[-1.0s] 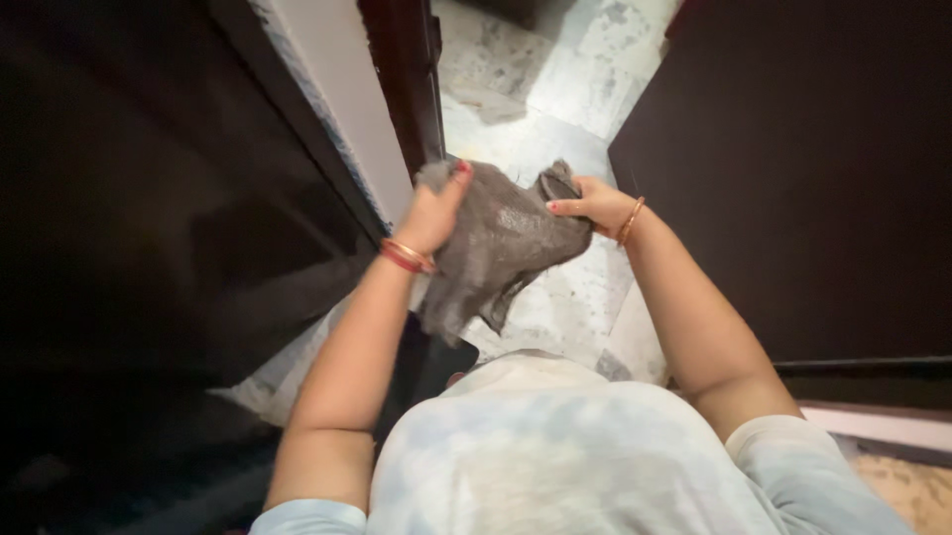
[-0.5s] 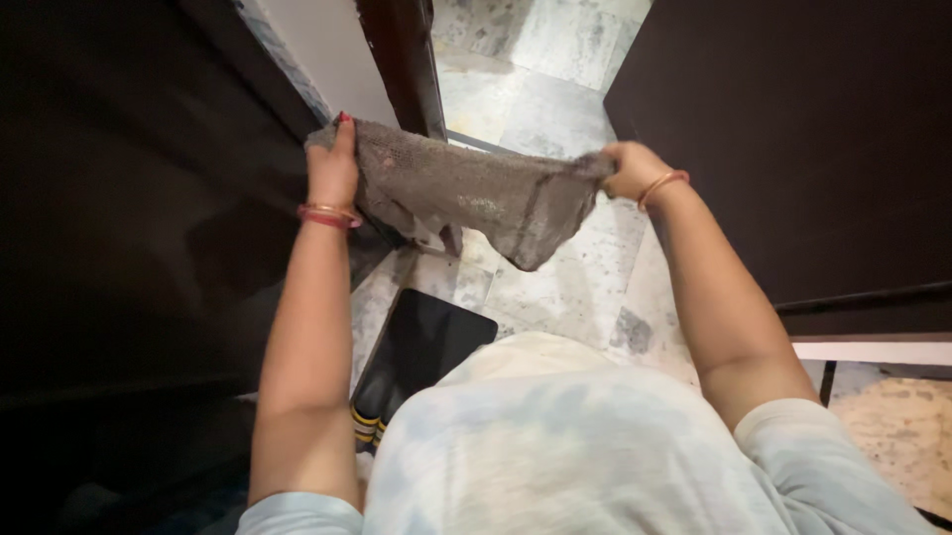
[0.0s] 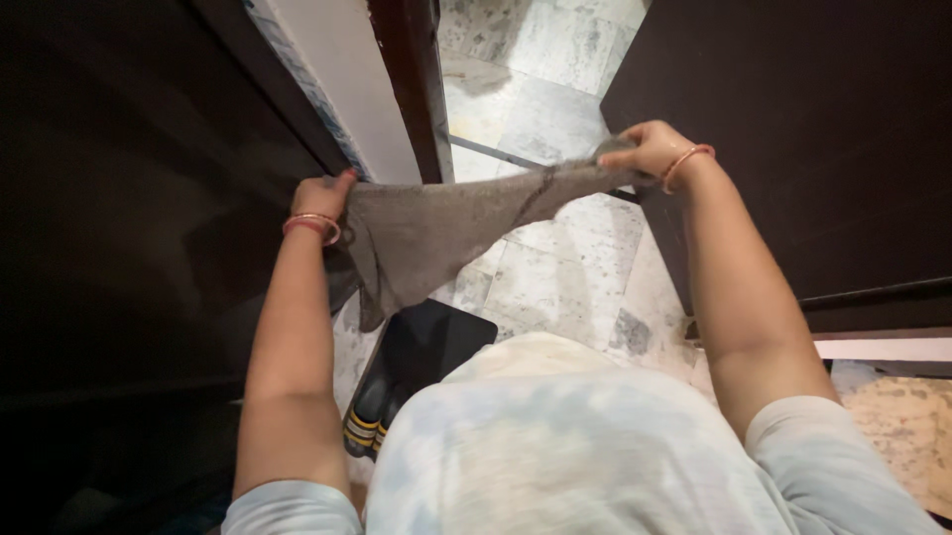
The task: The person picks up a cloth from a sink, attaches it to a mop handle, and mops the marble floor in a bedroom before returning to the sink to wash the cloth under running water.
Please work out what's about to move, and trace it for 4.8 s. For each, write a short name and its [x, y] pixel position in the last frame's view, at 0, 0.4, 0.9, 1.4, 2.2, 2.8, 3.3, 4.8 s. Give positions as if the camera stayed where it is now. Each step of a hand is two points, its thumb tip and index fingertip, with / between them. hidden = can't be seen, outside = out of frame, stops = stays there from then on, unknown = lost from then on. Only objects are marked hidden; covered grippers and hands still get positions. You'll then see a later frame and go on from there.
grey-brown cloth: [454, 220] [480, 238] [438, 242] [420, 197] [352, 267] outside outside outside
left hand: [354, 174]/[342, 191] [317, 201]/[311, 210] [294, 269]/[273, 243] [235, 247]/[232, 236] [241, 335]/[243, 323] outside outside outside
right hand: [604, 154]/[610, 142] [603, 177]/[600, 174] [574, 119]/[565, 111] [550, 73]/[543, 62] [438, 140]/[432, 151] [385, 494]/[387, 501] outside [399, 527]/[375, 518]

